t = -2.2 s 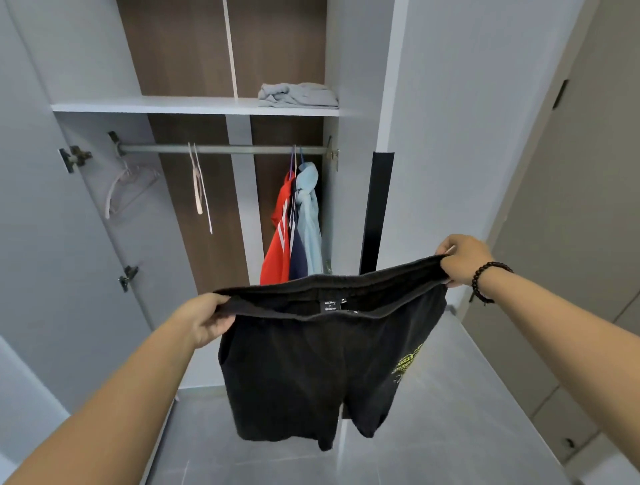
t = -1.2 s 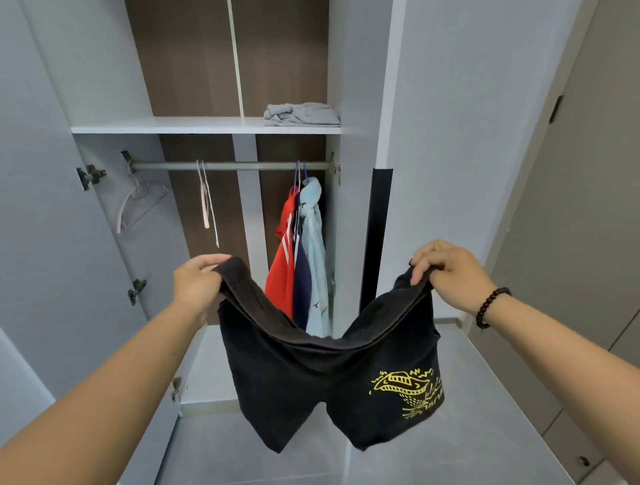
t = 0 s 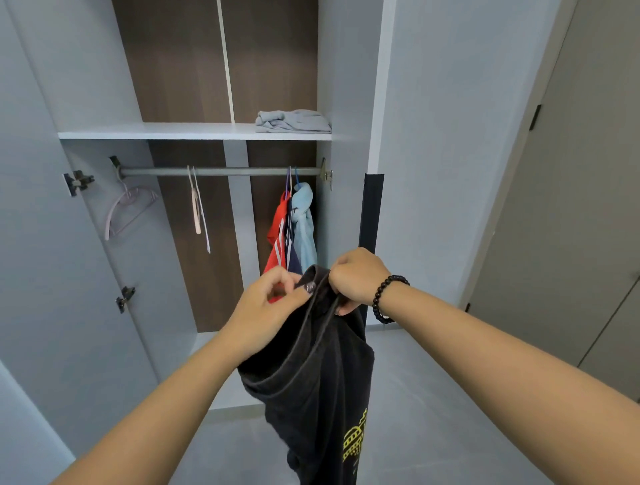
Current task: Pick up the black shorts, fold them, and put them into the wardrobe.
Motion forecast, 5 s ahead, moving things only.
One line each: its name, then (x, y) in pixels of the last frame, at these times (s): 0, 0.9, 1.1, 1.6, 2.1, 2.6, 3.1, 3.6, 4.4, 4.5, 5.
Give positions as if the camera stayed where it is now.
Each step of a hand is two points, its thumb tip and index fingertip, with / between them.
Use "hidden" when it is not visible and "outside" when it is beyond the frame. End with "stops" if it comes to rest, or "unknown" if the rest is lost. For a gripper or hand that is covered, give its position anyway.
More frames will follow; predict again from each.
black shorts with yellow print: (320, 380) (307, 384) (310, 392) (258, 461) (235, 463) outside outside outside outside outside outside
left hand: (312, 288)/(292, 300) (283, 331)/(262, 312) (279, 324)/(255, 316) (271, 378)/(260, 344) outside/(214, 448) outside outside outside outside outside outside
right hand: (333, 287)/(336, 286) (349, 284)/(355, 297) (356, 296)/(354, 292) (277, 327)/(290, 352) (241, 444)/(248, 430) outside outside outside outside outside outside

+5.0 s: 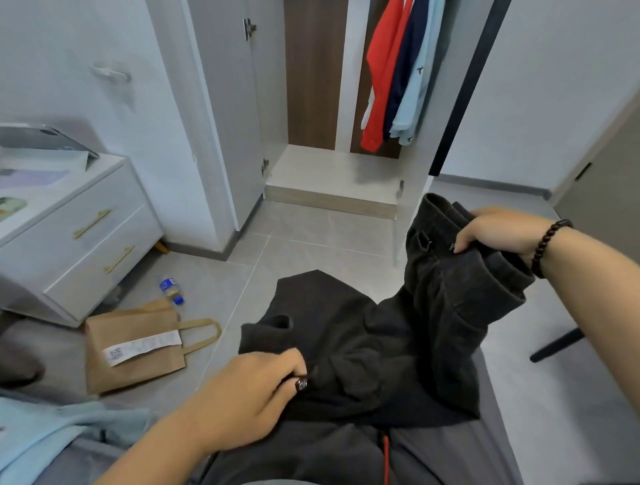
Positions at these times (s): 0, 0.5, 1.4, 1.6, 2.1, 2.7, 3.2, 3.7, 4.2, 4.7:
black shorts with yellow print: (390, 345) (380, 347) (301, 353) (317, 348) (314, 343) (353, 272) (367, 172) outside outside outside
left hand: (303, 379)/(299, 387) (322, 410)/(325, 398) (284, 289)/(269, 282) (299, 309)/(273, 300) (279, 322)/(279, 338) (323, 256)/(315, 249) (341, 156)/(340, 148) outside outside outside
right hand: (455, 248)/(450, 246) (421, 247)/(422, 242) (318, 319)/(299, 298) (359, 320)/(357, 299) (364, 338)/(352, 348) (390, 287)/(380, 276) (403, 200)/(394, 188) outside/(396, 0) outside outside

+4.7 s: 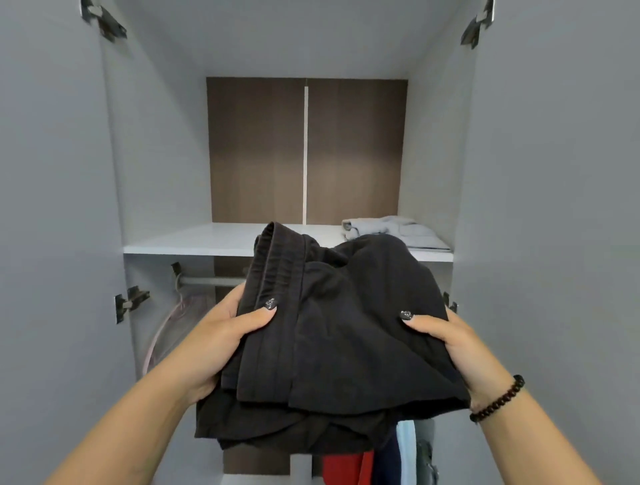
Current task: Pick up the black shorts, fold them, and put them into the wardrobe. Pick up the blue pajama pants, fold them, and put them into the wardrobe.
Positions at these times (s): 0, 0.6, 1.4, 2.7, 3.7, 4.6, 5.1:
black shorts with yellow print: (335, 335) (351, 211) (378, 228) (396, 222) stops
left hand: (280, 307)/(281, 279) (309, 192)/(315, 186) (361, 213)/(362, 223) (397, 269)/(382, 252) unknown
right hand: (404, 324)/(391, 295) (392, 194)/(388, 173) (385, 216)/(389, 222) (448, 307)/(455, 286) unknown

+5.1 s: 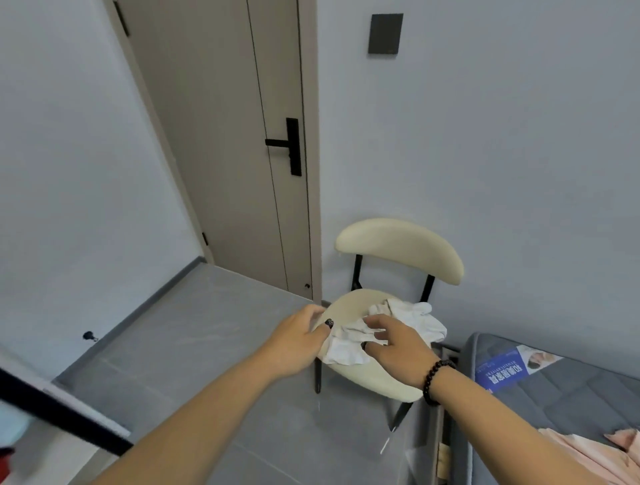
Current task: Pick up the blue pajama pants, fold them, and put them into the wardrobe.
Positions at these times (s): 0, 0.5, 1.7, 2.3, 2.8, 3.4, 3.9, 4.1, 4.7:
left hand: (327, 321)/(324, 306) (145, 350)/(138, 340) unknown
right hand: (364, 344)/(362, 318) (217, 341)/(211, 322) unknown

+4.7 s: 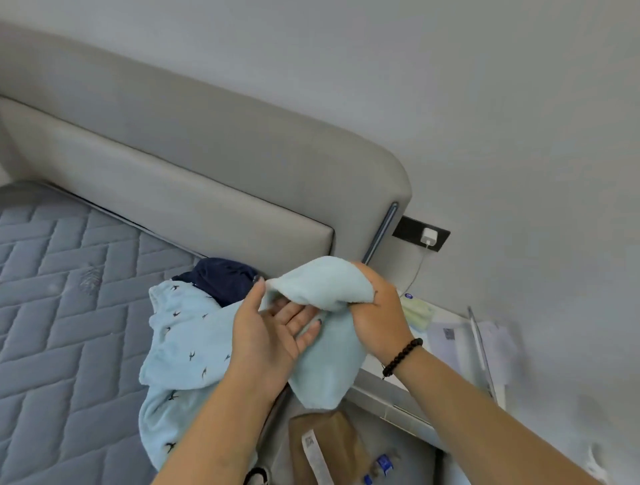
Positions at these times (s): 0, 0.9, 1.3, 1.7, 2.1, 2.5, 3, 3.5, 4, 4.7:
light blue patterned pajama pants: (225, 345) outside hidden hidden hidden hidden hidden hidden hidden hidden
left hand: (269, 277)/(301, 285) outside/(366, 475) unknown
right hand: (346, 286)/(332, 266) outside outside unknown

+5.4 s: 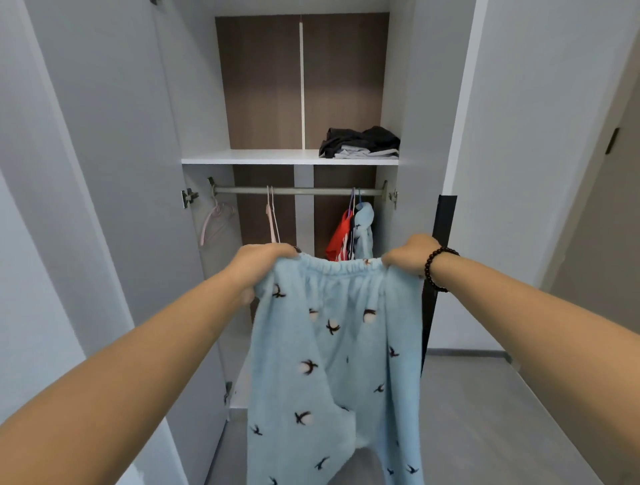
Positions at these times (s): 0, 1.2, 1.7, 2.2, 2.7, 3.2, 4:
light blue patterned pajama pants: (335, 365) (323, 303) (329, 304) (306, 339) (299, 329) (255, 360) (206, 385)
left hand: (299, 255)/(293, 258) (274, 217)/(292, 199) (255, 220)/(257, 212) (244, 224)/(258, 206) (243, 234)/(259, 211) (251, 270)/(240, 244) (196, 424)/(193, 421)
right hand: (383, 263)/(399, 265) (364, 241)/(387, 225) (326, 190)/(334, 177) (348, 240)/(333, 191) (328, 181)/(343, 149) (244, 227)/(248, 238) (210, 344)/(210, 338)

